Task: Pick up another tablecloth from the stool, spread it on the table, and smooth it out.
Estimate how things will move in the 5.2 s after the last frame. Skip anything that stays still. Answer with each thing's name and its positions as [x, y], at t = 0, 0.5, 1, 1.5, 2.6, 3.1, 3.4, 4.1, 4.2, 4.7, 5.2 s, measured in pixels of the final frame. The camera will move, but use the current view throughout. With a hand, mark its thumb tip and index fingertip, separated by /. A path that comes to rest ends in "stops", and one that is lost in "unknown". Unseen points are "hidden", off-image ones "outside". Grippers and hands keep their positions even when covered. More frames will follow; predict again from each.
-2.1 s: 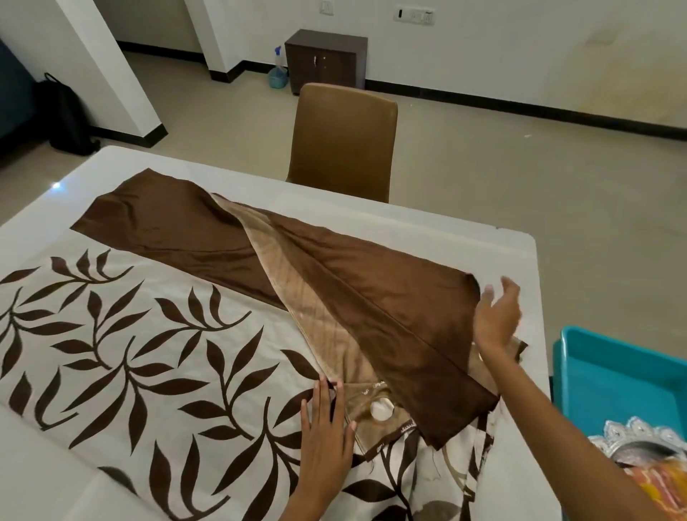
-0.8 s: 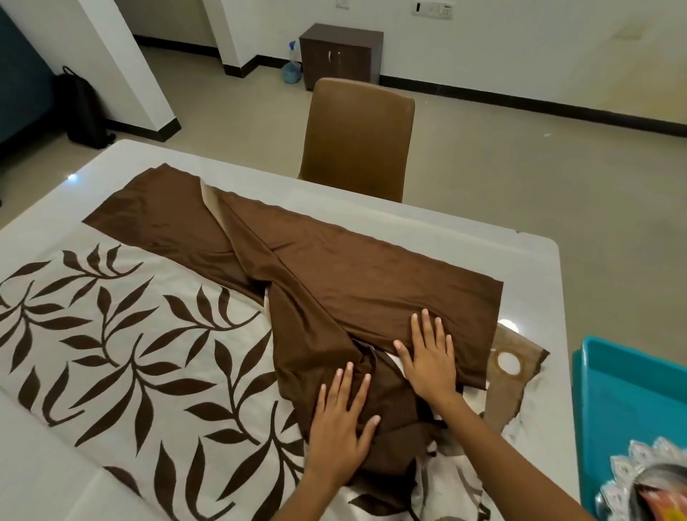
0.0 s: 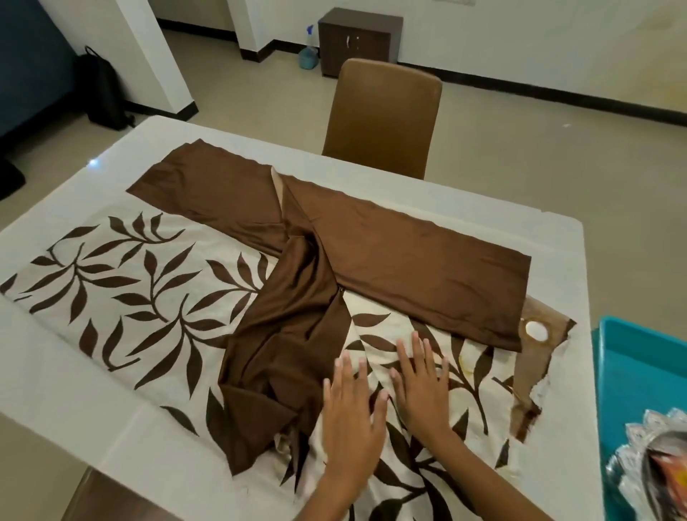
brown and cream leaf-patterned tablecloth: [284, 306] [304, 313] [310, 327] [308, 299] [271, 269] [245, 262] [233, 259] [197, 263] [207, 267] [246, 301] [280, 356]
left hand: [379, 387]/[359, 356] [347, 437]/[318, 404] [368, 439]/[347, 422] [316, 303]/[295, 279] [232, 263]/[209, 250] [146, 321]/[106, 327] [149, 285]/[117, 276] [109, 311]/[80, 303] [182, 319]/[164, 296] [255, 360]/[237, 336] outside/[380, 483]
right hand: [396, 368]/[401, 341] [418, 341]/[423, 317] [414, 341]/[422, 314] [391, 309]/[395, 287] [279, 237]/[276, 220] [267, 213]/[268, 194] [202, 239]/[196, 225] [226, 296]/[237, 280] [246, 314]/[264, 305] [299, 337]/[306, 309] outside/[439, 483]

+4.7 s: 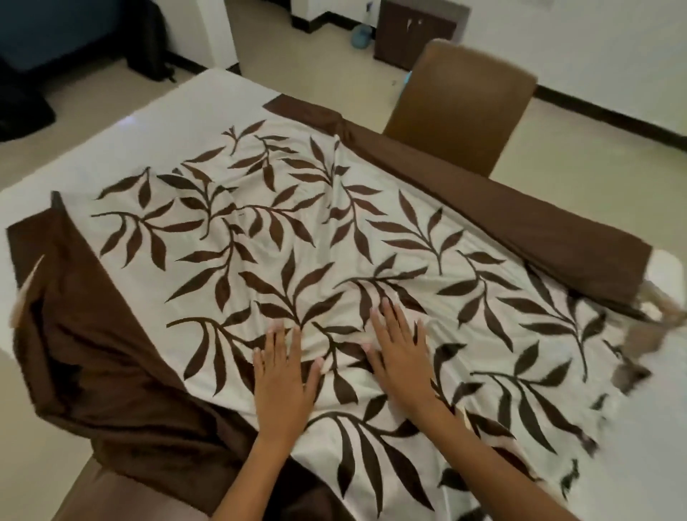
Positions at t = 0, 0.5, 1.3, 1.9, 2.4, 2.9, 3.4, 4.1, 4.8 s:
brown and cream leaf-patterned tablecloth: [311, 290] [358, 363] [456, 505] [448, 465] [431, 398] [388, 369] [369, 345] [354, 314] [393, 307]
left hand: [317, 358]/[295, 327] outside outside outside/[556, 486] [551, 471]/[545, 411] outside outside/[393, 509] [386, 481]/[380, 424] [347, 464]/[357, 403]
right hand: [367, 340]/[375, 309] outside outside [650, 511]/[632, 495] [641, 517]/[627, 416] [590, 396]/[559, 376] [659, 375]/[627, 355] [442, 347]/[443, 317] [495, 317]/[503, 294]

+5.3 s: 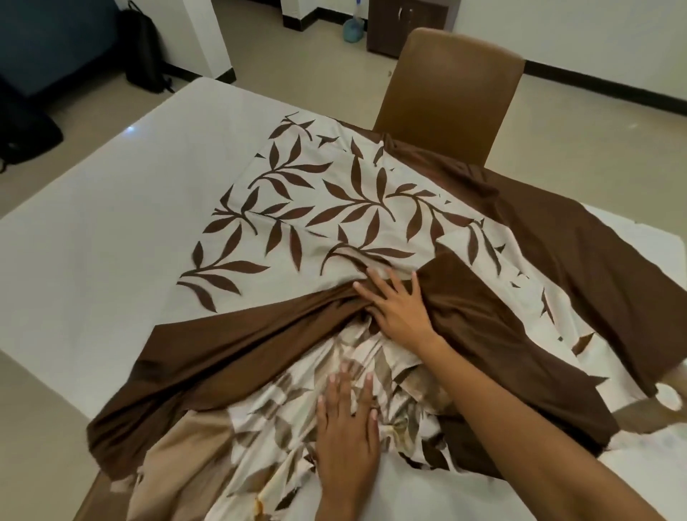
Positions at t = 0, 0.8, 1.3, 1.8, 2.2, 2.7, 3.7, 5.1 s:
brown and cream leaf-patterned tablecloth: [381, 301] [411, 305] [431, 318] [419, 320] [376, 304] [391, 312] [428, 357] [463, 368]
left hand: [373, 413]/[366, 375] [386, 428]/[379, 383] [338, 433]/[336, 381] [427, 426]/[396, 382] [360, 410]/[360, 383] [375, 426]/[374, 389] [506, 518]/[475, 444] outside
right hand: [369, 307]/[357, 283] [437, 350]/[462, 304] [583, 409]/[551, 365] [413, 345]/[401, 321] [341, 299]/[334, 277] [412, 421]/[423, 373] outside/[630, 485] outside

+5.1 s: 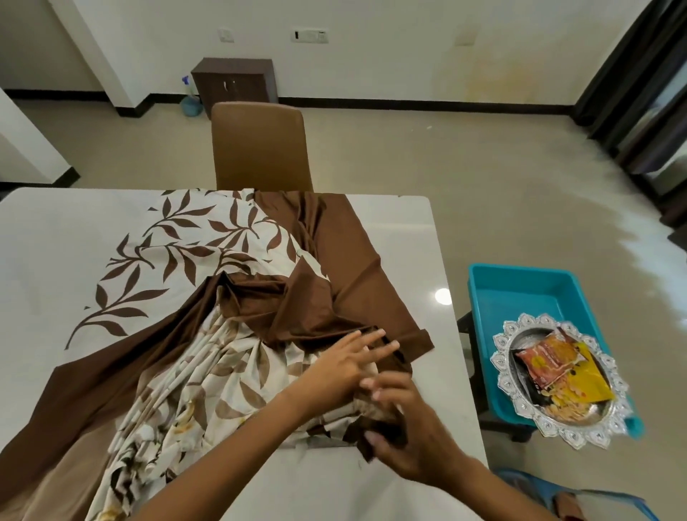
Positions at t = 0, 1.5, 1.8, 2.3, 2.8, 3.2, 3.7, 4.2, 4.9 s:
brown and cream leaf-patterned tablecloth: [231, 322] [288, 303] [301, 302] [285, 317] [253, 314] [243, 307] [242, 308] [239, 313] [257, 330]
left hand: [370, 389]/[379, 387] [359, 365]/[348, 349] [388, 352]/[376, 336] [325, 393]/[302, 375] [281, 404]/[274, 384] [199, 408]/[195, 370] [256, 429]/[260, 396] [294, 414]/[289, 380] [325, 417]/[320, 390]
right hand: [364, 426]/[368, 388] [423, 226]/[423, 201] [413, 316]/[407, 317] [440, 305]/[440, 265] [379, 377]/[360, 345] [398, 370]/[378, 336] [396, 372]/[393, 360] [354, 384]/[354, 351] [382, 340]/[384, 325]

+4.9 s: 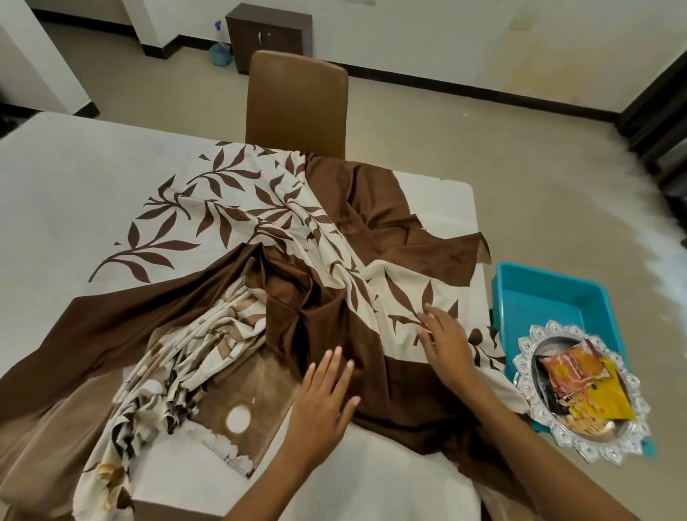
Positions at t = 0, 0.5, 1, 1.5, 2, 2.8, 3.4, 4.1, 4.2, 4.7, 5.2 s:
brown and cream leaf-patterned tablecloth: [290, 295] [293, 296] [290, 280] [294, 281] [302, 277] [296, 287] [298, 293] [307, 280] [308, 277] [298, 263] [275, 246]
left hand: [356, 393]/[349, 366] [379, 392]/[359, 351] [377, 355]/[370, 326] [409, 362]/[369, 335] [411, 355]/[372, 329] [387, 448]/[368, 399] outside [248, 407]/[229, 369] [244, 394]/[226, 353] [182, 386]/[202, 351] outside/[12, 325]
right hand: [418, 325]/[420, 310] [434, 272]/[446, 252] [412, 241]/[417, 226] [404, 220]/[416, 204] [407, 249]/[414, 228] [456, 496]/[449, 480] outside/[451, 497] [293, 403]/[291, 398] [255, 364]/[252, 354] [197, 286]/[195, 281] [152, 218]/[150, 215]

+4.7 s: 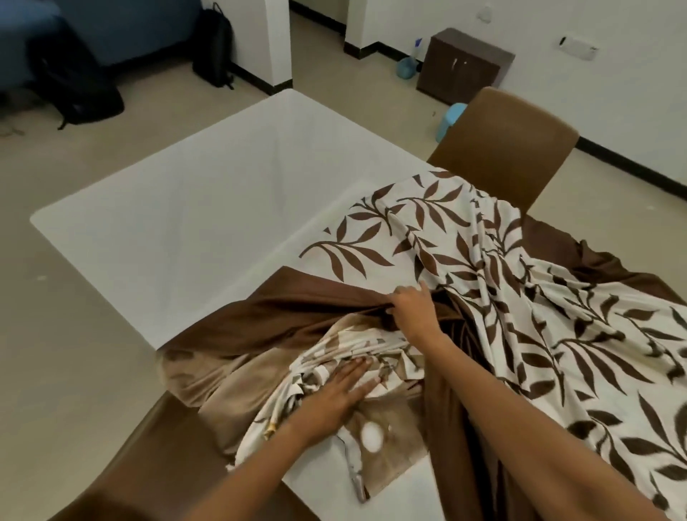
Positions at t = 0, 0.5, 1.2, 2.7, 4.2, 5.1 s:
brown and cream leaf-patterned tablecloth: [456, 312] [451, 289] [443, 294] [453, 314] [453, 314] [226, 165]
left hand: [346, 396]/[377, 373] [225, 289]/[242, 272] [293, 342]/[294, 305] outside outside [91, 184]/[120, 189]
right hand: [389, 305]/[386, 298] [398, 234]/[394, 229] [386, 367]/[397, 335] outside outside [142, 213]/[169, 227]

